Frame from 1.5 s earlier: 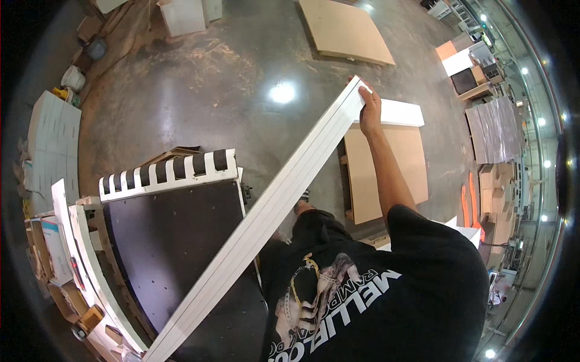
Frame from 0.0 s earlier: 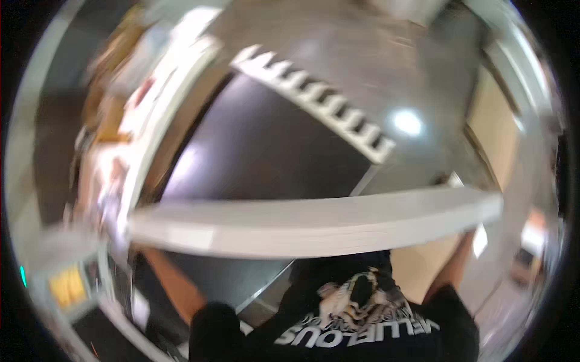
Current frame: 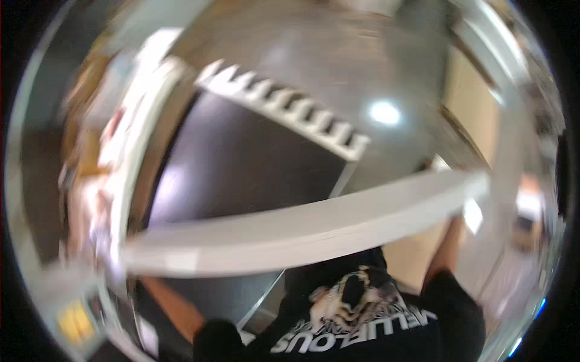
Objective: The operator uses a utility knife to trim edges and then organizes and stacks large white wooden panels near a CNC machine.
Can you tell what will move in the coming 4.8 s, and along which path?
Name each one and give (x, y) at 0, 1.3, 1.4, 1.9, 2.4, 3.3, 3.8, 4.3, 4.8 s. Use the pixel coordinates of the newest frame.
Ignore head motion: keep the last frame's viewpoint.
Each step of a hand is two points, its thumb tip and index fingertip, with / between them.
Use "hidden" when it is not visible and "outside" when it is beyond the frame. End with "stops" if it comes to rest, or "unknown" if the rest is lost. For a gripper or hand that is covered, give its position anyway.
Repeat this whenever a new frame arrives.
bundle of long white panels: (304, 233) (425, 264) (428, 266) (444, 258) (486, 206) (451, 190) (450, 190) (450, 194) (457, 196)
right hand: (473, 176)/(468, 167) (459, 303)/(462, 294) (456, 309)/(459, 300) (473, 304)/(474, 297) (498, 263)/(494, 260) (478, 219)/(473, 220) (470, 221)/(468, 228) (464, 223)/(458, 219) (465, 222)/(460, 220)

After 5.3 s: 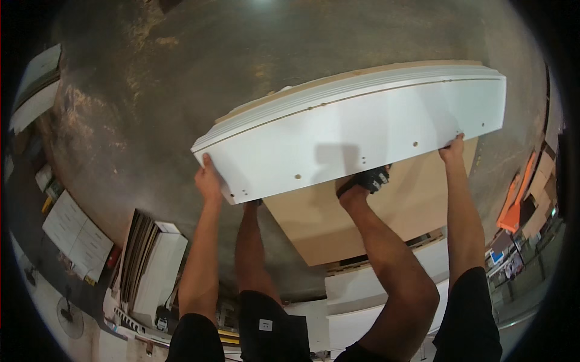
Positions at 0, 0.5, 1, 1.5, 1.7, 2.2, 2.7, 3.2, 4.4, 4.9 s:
bundle of long white panels: (355, 129) (359, 133) (360, 131) (356, 131) (354, 130) (381, 109) (399, 89) (412, 75) (351, 126) (355, 123)
left hand: (204, 154)/(215, 164) (214, 156)/(215, 163) (222, 162)/(219, 162) (221, 160)/(211, 133) (220, 157)/(210, 133) (293, 126)/(275, 104) (452, 82)/(427, 65) (448, 73)/(419, 52) (232, 142)/(221, 132) (226, 145)/(215, 134)
right hand: (461, 132)/(450, 124) (456, 134)/(445, 127) (358, 162)/(344, 152) (260, 187)/(251, 180) (258, 185)/(249, 180) (360, 157)/(354, 156) (456, 130)/(442, 125) (459, 127)/(447, 130) (288, 183)/(279, 179) (287, 181)/(282, 178)

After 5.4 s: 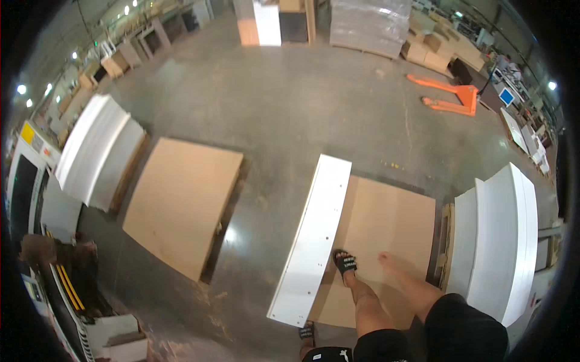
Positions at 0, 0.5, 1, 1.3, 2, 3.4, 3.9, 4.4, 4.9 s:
left hand: (291, 361)/outside (251, 327)/(252, 327) (296, 352)/(293, 348) (379, 343)/(373, 340) outside/(397, 359) (469, 360)/(463, 359) (486, 361)/(489, 351) unknown
right hand: (378, 258)/(378, 257) outside outside outside unknown

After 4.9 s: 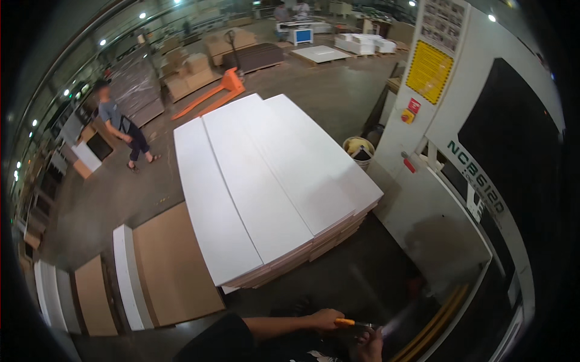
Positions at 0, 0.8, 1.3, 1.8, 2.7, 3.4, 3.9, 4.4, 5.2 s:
yellow air blow gun: (344, 322) (328, 320) (342, 349) (414, 266) (473, 273) (444, 350) (456, 300) (414, 338) outside
left hand: (343, 325)/(342, 320) (320, 323)/(327, 319) (337, 349)/(343, 345) (416, 272)/(412, 277) (469, 281)/(463, 278) (441, 352)/(446, 347) (451, 306)/(447, 302) (409, 342)/(411, 334) outside
right hand: (380, 326)/(371, 329) outside outside outside outside outside outside outside outside

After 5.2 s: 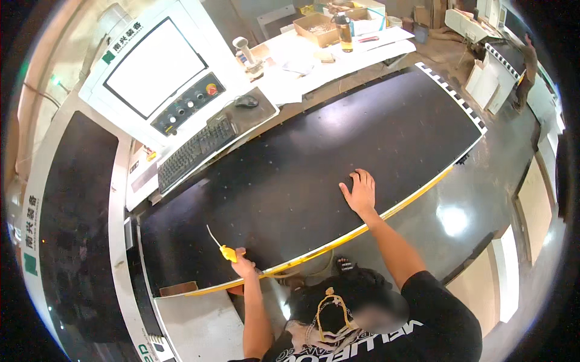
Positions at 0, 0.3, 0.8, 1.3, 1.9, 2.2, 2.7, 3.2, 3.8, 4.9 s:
yellow air blow gun: (228, 253) (240, 257) stops
left hand: (235, 250)/(241, 251) (247, 253)/(251, 253) (248, 254)/(251, 253) (248, 254)/(252, 253) (248, 255)/(252, 254) (246, 254)/(249, 253) (250, 257)/(250, 253) stops

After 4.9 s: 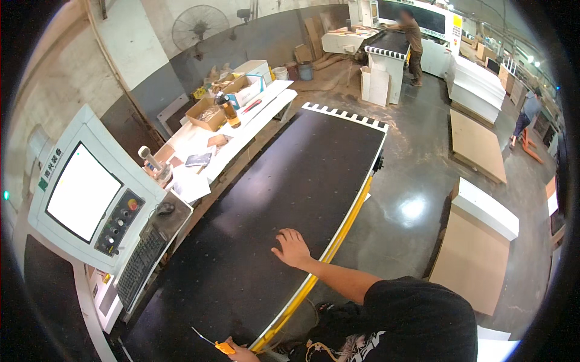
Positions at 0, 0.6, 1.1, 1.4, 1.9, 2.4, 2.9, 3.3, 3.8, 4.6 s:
yellow air blow gun: (225, 348) (226, 347) (228, 344) (230, 336) stops
right hand: (275, 248)/(280, 235) (275, 249)/(280, 236) (275, 249)/(279, 235) (275, 249)/(280, 236) (278, 303)/(275, 311) outside outside outside outside outside

